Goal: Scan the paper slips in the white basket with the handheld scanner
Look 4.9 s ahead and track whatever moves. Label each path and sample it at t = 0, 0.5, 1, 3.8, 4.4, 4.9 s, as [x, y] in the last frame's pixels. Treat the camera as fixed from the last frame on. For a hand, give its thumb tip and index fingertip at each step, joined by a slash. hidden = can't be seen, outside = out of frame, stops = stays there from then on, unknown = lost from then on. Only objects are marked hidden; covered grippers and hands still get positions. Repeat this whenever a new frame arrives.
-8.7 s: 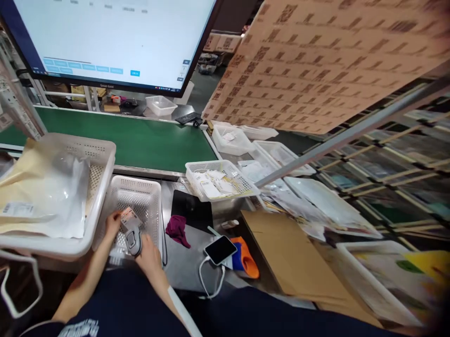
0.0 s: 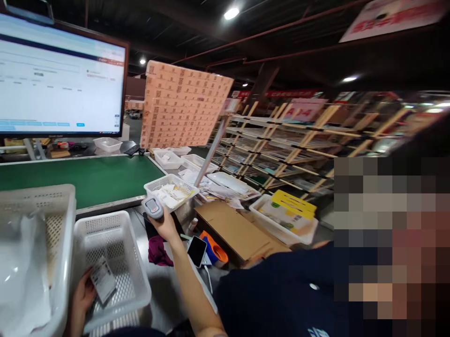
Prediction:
grey handheld barcode scanner: [153, 208] [110, 293] [120, 300] [118, 278] [129, 282] [129, 282]
small printed paper slip: [103, 279] [97, 271] [98, 273] hidden [96, 270] [95, 268]
right hand: [143, 227]/[146, 219] [123, 304]/[117, 290] [126, 308]/[125, 299] [126, 285]/[123, 275] [132, 288]/[131, 279] [131, 289]/[130, 279]

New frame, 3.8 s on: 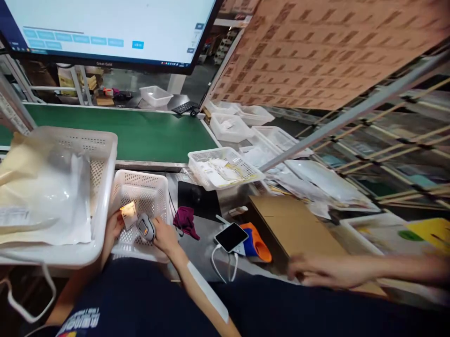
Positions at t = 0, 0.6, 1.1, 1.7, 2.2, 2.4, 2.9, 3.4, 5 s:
grey handheld barcode scanner: [146, 227] [155, 234] [155, 233] [155, 233] [155, 232] [154, 234] [155, 233] hidden [156, 232]
right hand: [151, 235]/[150, 227] [156, 239]/[157, 232] [155, 239]/[156, 232] [156, 238]/[156, 232] stops

